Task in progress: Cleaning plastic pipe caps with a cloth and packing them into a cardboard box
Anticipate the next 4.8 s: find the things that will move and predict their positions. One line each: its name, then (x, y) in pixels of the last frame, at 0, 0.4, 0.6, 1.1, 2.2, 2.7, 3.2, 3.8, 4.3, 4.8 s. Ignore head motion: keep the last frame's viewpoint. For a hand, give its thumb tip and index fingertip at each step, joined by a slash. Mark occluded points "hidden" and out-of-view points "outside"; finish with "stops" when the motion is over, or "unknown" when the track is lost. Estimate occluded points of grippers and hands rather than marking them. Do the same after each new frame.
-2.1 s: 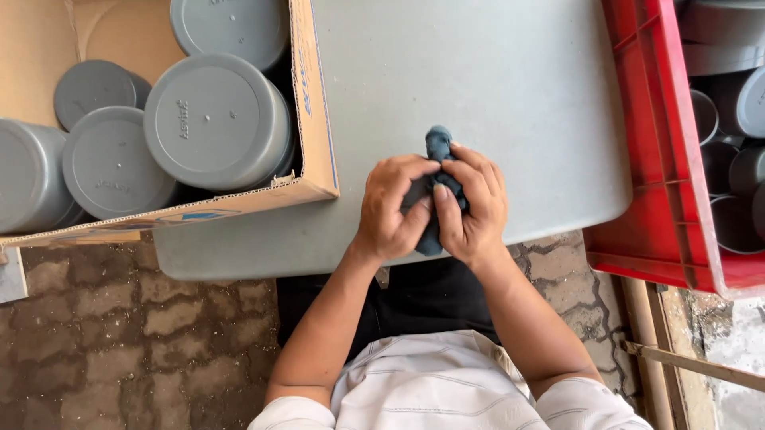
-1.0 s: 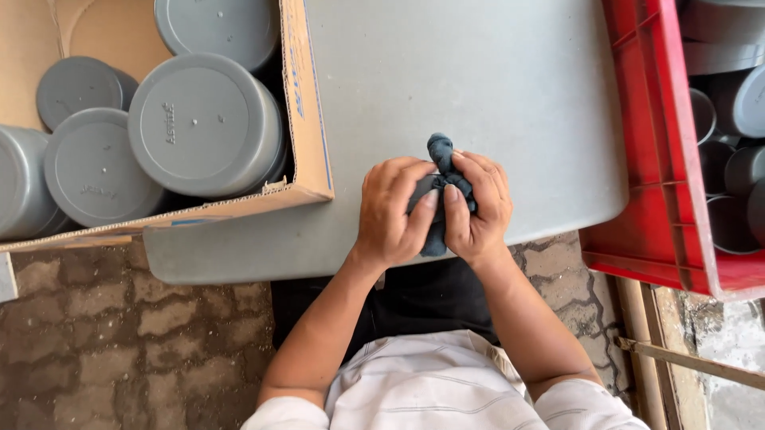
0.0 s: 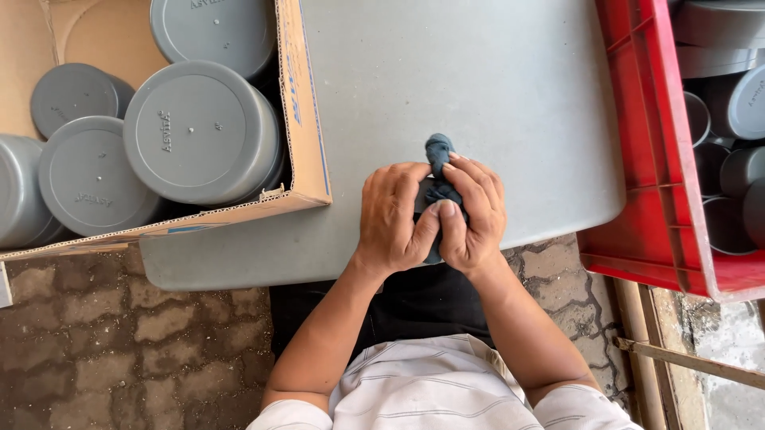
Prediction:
small gray plastic pipe cap: (424, 193) (412, 194) (416, 191) (419, 197) (414, 197) (420, 194) (419, 197) (417, 189) (408, 185) (410, 195)
dark blue cloth: (440, 191) (437, 211) (437, 188) (440, 196) (445, 213) (454, 212) (453, 217) (445, 218) (435, 220) (434, 215)
left hand: (441, 207)/(435, 169) (405, 194)/(398, 163) (424, 194)/(421, 159) (434, 210)/(430, 169) (429, 215)/(416, 170) (429, 211)/(414, 166) (418, 215)/(409, 174) (416, 198)/(405, 158) (381, 151)/(386, 143) (418, 150)/(406, 155)
right hand: (445, 202)/(443, 168) (460, 191)/(451, 166) (441, 191)/(439, 165) (435, 197)/(441, 185) (448, 211)/(456, 183) (450, 206)/(463, 187) (465, 204)/(472, 194) (469, 198)/(476, 191) (445, 196)/(449, 175) (431, 186)/(438, 171)

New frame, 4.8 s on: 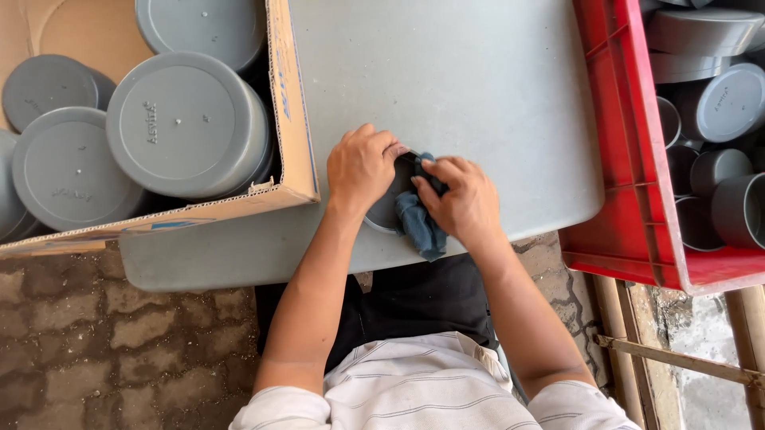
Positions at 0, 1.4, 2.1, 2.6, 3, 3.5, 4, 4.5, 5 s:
dark blue cloth: (421, 210) (428, 219) (432, 216) (428, 218) (430, 215) (428, 210) (409, 236) (443, 245) (432, 230)
left hand: (405, 146)/(392, 151) (381, 160)/(391, 157) (376, 161)/(382, 157) (383, 184)/(384, 167) (405, 212)/(393, 162) (395, 189)/(386, 153) (389, 194)/(382, 163) (402, 214)/(375, 158) (420, 250)/(380, 167)
right hand: (417, 182)/(424, 167) (426, 192)/(428, 174) (428, 187)/(431, 168) (425, 187)/(432, 168) (425, 184)/(434, 167) (423, 179)/(431, 160) (420, 219)/(433, 205) (446, 219)/(450, 198) (422, 224)/(434, 207)

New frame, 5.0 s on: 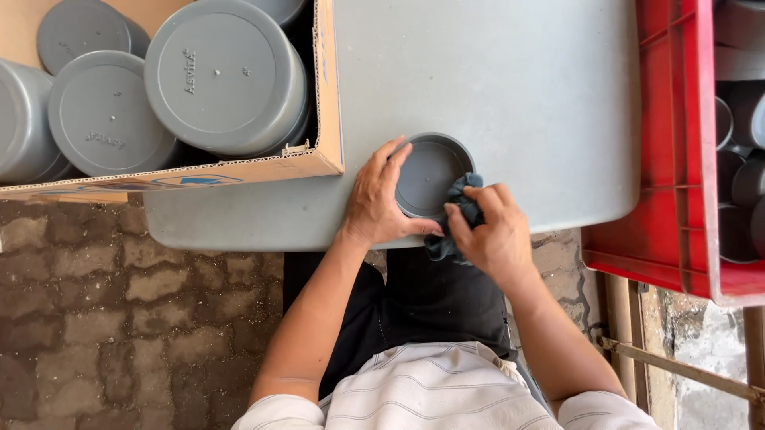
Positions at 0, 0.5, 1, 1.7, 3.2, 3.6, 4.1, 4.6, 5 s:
dark blue cloth: (458, 215) (473, 218) (463, 220) (451, 221) (456, 214) (468, 210) (458, 216) (460, 202) (458, 202)
left hand: (444, 235)/(411, 145) (437, 247)/(435, 157) (437, 238)/(413, 157) (439, 230)/(412, 157) (446, 236)/(418, 162) (443, 241)/(432, 176) (439, 236)/(423, 168) (435, 238)/(413, 178) (439, 247)/(424, 192)
right hand: (449, 208)/(463, 191) (467, 189)/(465, 175) (461, 195)/(463, 183) (445, 206)/(449, 197) (445, 195)/(452, 187) (458, 194)/(461, 184) (447, 179)/(449, 166) (433, 164)/(470, 127) (423, 168)/(457, 139)

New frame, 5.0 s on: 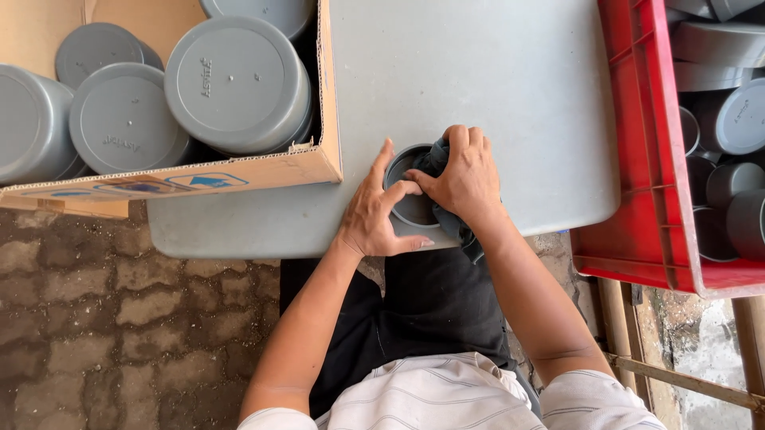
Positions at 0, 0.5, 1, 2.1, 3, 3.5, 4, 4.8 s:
small gray plastic pipe cap: (421, 185) (424, 194) (420, 192) (429, 213) (429, 208) (430, 217) (421, 198) (419, 213)
dark blue cloth: (451, 203) (460, 212) (452, 207) (460, 207) (441, 185) (464, 218) (454, 220) (453, 225)
left hand: (433, 244)/(418, 192) (436, 248)/(413, 191) (439, 241)/(410, 174) (429, 258)/(434, 182) (437, 250)/(425, 185) (434, 271)/(431, 182) (438, 250)/(414, 179) (429, 258)/(408, 178)
right hand: (416, 172)/(447, 144) (437, 178)/(459, 162) (441, 177)/(463, 178) (429, 186)/(430, 163) (420, 188)/(431, 164) (432, 196)/(451, 183) (441, 185)/(462, 185) (433, 193)/(456, 191)

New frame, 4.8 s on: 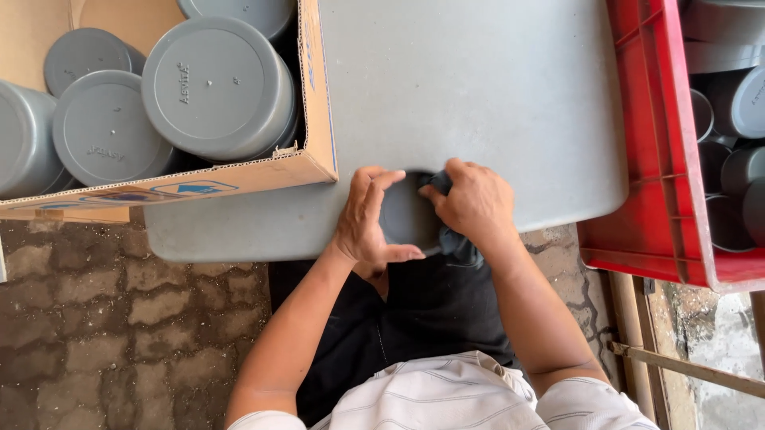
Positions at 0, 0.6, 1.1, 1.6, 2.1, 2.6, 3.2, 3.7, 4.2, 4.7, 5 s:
small gray plastic pipe cap: (414, 213) (406, 213) (412, 218) (413, 199) (421, 201) (421, 198) (422, 193) (421, 199) (420, 197) (419, 185) (428, 176)
dark blue cloth: (451, 223) (438, 207) (444, 222) (435, 188) (436, 194) (464, 200) (456, 202) (462, 217) (468, 214) (431, 182) (456, 170)
left hand: (425, 259)/(401, 177) (397, 175)/(403, 170) (404, 179)/(403, 175) (393, 178)/(395, 144) (389, 174)/(404, 161) (390, 171)/(399, 160) (382, 176)/(392, 176) (410, 168)/(406, 156) (391, 164)/(403, 154) (375, 170)/(382, 162) (395, 168)/(385, 157)
right hand: (429, 191)/(453, 188) (412, 190)/(436, 182) (421, 194)/(443, 186) (427, 187)/(444, 171) (399, 240)/(415, 194) (395, 263)/(396, 223) (379, 259)/(429, 199) (367, 267)/(408, 196) (369, 246)/(422, 180) (387, 248)/(417, 192) (387, 240)/(414, 167)

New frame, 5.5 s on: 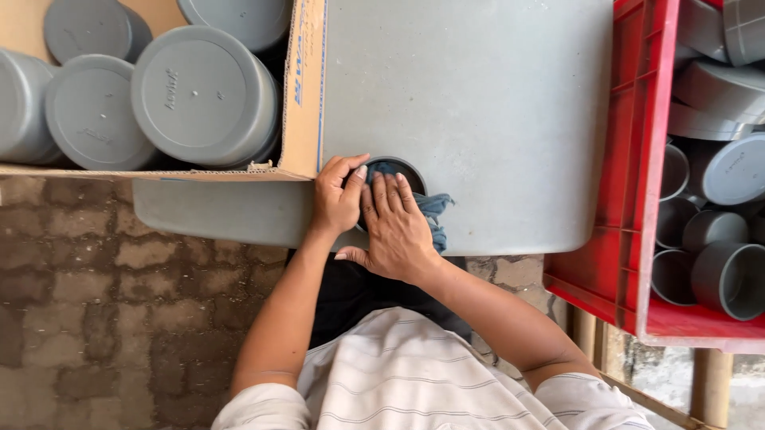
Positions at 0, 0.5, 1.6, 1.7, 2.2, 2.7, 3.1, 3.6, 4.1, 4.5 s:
dark blue cloth: (418, 201) (413, 202) (411, 212) (416, 205) (425, 218) (423, 224) (423, 218) (420, 230) (423, 216) (421, 227)
left hand: (361, 166)/(371, 155) (356, 168)/(366, 156) (361, 170)/(373, 160) (365, 179)/(368, 169) (371, 175)/(375, 171) (377, 183)/(375, 174) (378, 170)/(391, 164) (365, 172)/(377, 163) (367, 182)/(384, 165) (365, 176)/(378, 163)
right hand: (335, 260)/(365, 189) (332, 241)/(390, 191) (331, 246)/(387, 204) (328, 251)/(385, 193) (335, 250)/(390, 194) (335, 268)/(383, 209) (328, 257)/(374, 196) (339, 260)/(394, 215) (343, 253)/(375, 194) (342, 258)/(396, 222)

